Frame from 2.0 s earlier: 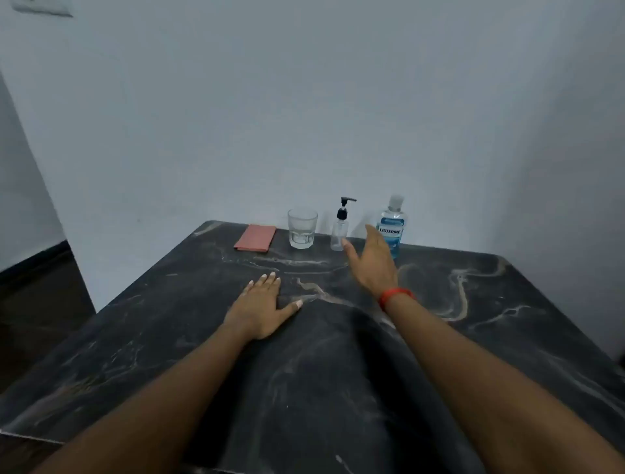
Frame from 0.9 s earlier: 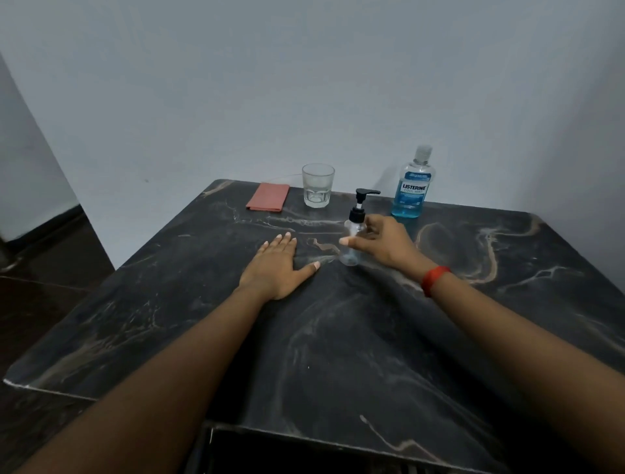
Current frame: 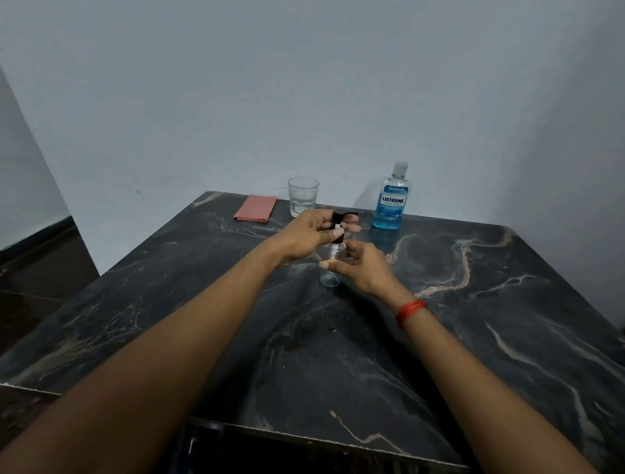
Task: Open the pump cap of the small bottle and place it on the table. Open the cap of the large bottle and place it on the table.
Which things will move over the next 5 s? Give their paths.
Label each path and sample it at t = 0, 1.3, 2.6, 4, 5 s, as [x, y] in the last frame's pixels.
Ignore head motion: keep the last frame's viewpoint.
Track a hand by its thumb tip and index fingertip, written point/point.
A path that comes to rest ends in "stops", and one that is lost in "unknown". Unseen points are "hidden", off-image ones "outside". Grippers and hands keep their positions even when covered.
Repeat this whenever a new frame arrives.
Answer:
small clear plastic bottle: [332, 265] [330, 266] [331, 262] [304, 247] [304, 247]
black pump cap with white tube: [338, 233] [334, 231] [284, 220] [268, 243] [268, 243]
Listerine mouthwash bottle: [392, 201] [392, 201] [392, 201] [392, 201] [367, 224]
translucent white screw cap: [399, 169] [399, 169] [399, 169] [399, 169] [375, 185]
left hand: [338, 236]/[349, 222] [342, 243]/[342, 224] [289, 218]/[281, 225] [244, 246]/[252, 239] [249, 246]/[258, 242]
right hand: [321, 264]/[332, 255] [319, 266]/[331, 253] [318, 267]/[327, 254] [325, 233]/[347, 215] [357, 245]/[366, 231]

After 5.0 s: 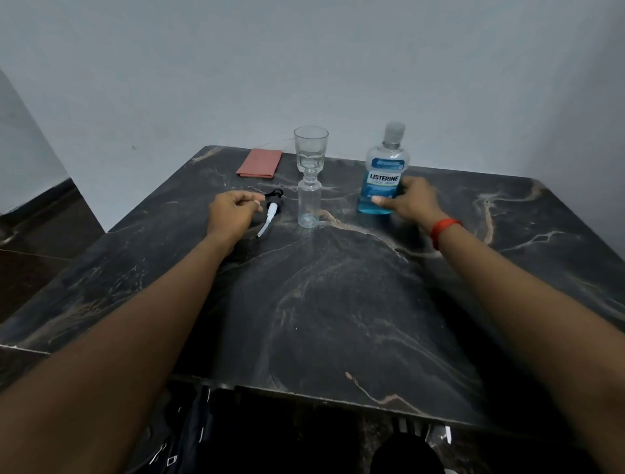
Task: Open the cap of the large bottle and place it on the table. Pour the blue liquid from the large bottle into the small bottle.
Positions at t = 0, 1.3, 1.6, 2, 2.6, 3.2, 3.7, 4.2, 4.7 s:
Listerine mouthwash bottle: [383, 179] [384, 211] [386, 211] [386, 212] [420, 212] [420, 211] [421, 211] [410, 209] [381, 168]
translucent white screw cap: [394, 133] [397, 155] [397, 154] [401, 146] [371, 185] [362, 204] stops
left hand: [254, 205]/[264, 200] [416, 161]/[412, 146] [419, 165]/[406, 145] [407, 152]/[401, 138] [382, 190]/[370, 185] [379, 188]/[356, 170] [332, 185]/[300, 157] [320, 211]/[313, 191] [332, 215]/[323, 194]
right hand: [371, 202]/[382, 187] [380, 217]/[386, 201] [379, 215]/[387, 200] [380, 217]/[389, 199] [415, 219]/[423, 197] [414, 217]/[422, 197] [410, 211]/[417, 192] [399, 206]/[417, 184] [369, 171]/[375, 140]

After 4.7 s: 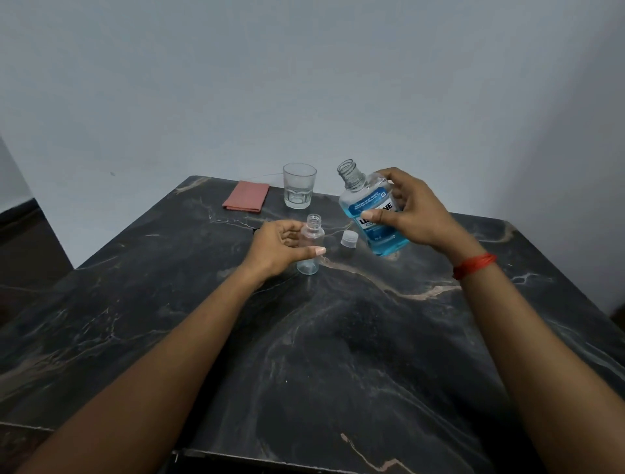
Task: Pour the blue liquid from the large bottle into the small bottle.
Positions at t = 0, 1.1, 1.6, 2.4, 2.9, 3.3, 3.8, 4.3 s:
small clear plastic bottle: [311, 248] [317, 254] [317, 257] [317, 260] [317, 260] [319, 261] [320, 258] [324, 256]
Listerine mouthwash bottle: [373, 212] [372, 226] [372, 224] stops
right hand: [362, 214]/[367, 184] [356, 234]/[349, 200] [358, 234]/[348, 199] [356, 233]/[344, 195] stops

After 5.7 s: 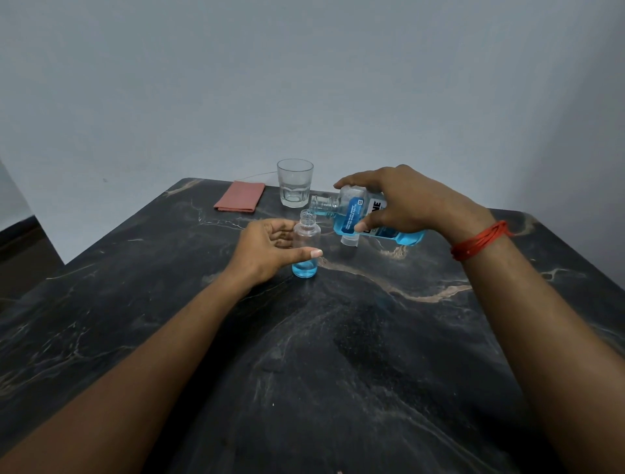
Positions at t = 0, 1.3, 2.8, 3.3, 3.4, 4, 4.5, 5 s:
left hand: [319, 255]/[310, 230] [318, 254]/[308, 230] [318, 256]/[308, 230] [319, 255]/[308, 230] [318, 255]/[307, 230] [318, 255]/[307, 231] [316, 257]/[307, 231] [314, 269]/[307, 237]

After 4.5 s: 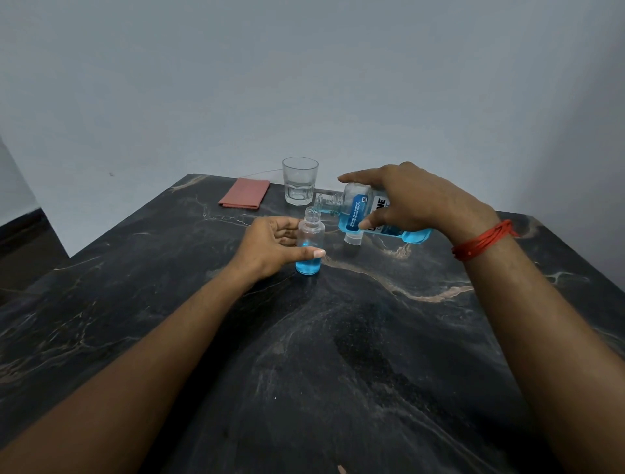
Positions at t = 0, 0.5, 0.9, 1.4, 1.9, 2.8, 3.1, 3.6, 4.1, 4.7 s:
left hand: [320, 254]/[311, 229] [317, 267]/[311, 234] stops

